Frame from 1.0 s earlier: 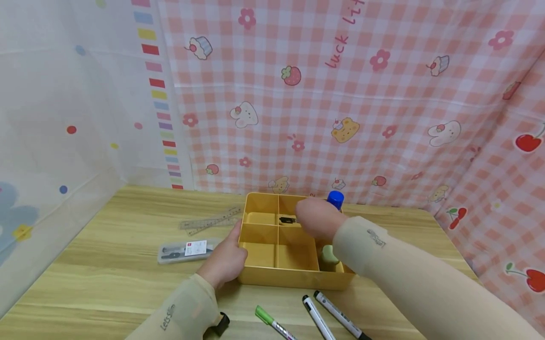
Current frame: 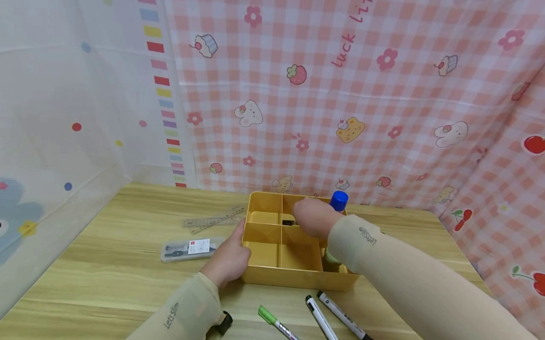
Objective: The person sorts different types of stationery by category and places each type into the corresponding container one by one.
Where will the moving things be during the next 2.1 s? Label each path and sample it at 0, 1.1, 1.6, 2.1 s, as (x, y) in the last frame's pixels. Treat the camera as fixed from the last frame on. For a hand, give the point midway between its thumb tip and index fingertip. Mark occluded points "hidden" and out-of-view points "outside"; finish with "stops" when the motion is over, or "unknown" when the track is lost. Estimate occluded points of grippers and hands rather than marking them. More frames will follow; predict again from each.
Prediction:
right hand: (296, 221) (298, 218) (312, 220) (330, 220)

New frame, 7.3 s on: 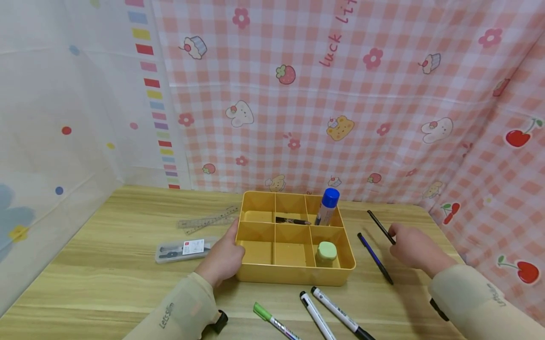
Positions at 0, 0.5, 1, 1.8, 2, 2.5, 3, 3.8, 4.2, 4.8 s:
slim black pen: (385, 232) (377, 217) (361, 210) (330, 210) (324, 211) (316, 214) (312, 217) (305, 218) (302, 217) (297, 217)
right hand: (386, 239) (377, 226) (362, 221) (336, 218) (332, 218) (321, 219) (319, 223) (312, 227) (308, 223) (306, 223)

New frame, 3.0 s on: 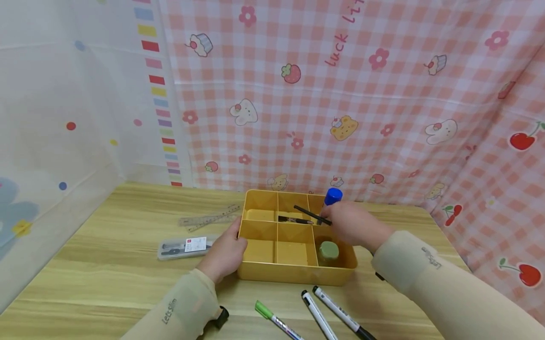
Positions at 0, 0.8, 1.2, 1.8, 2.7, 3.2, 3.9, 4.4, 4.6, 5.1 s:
slim black pen: (315, 216) (308, 218) (304, 217) (300, 217) (295, 219) stops
right hand: (321, 222) (315, 227) (311, 223) (308, 222) (299, 221) (298, 221) (296, 221) (297, 221) (298, 222) (300, 224)

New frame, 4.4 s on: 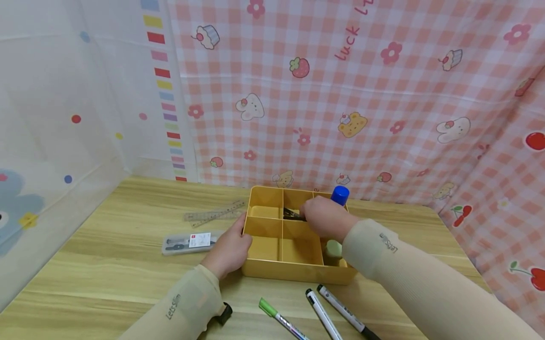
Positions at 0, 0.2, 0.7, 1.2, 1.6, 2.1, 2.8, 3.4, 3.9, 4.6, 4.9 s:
right hand: (302, 219) (303, 220) (305, 222) (310, 222) (326, 213) (355, 218) (371, 235) (371, 243) (372, 251) (369, 261) (368, 260)

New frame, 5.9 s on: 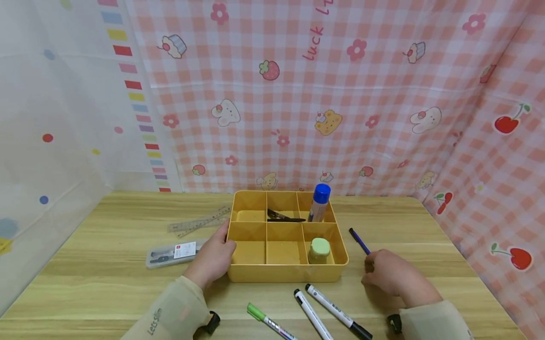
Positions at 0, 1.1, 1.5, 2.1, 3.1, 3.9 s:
blue pen: (367, 251) (367, 258) (369, 263) (369, 264) (369, 258) (367, 255)
right hand: (358, 266) (361, 270) (365, 271) (369, 266) (366, 258) (364, 256)

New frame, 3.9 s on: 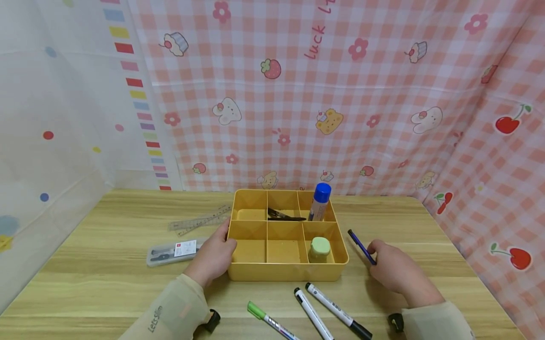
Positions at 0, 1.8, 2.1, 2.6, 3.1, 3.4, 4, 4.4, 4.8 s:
blue pen: (367, 254) (361, 247) (360, 246) (362, 241) (356, 235) (345, 230) (319, 214) (311, 210) (300, 208)
right hand: (364, 255) (359, 249) (359, 248) (361, 245) (354, 240) (345, 233) (322, 221) (313, 215) (303, 213)

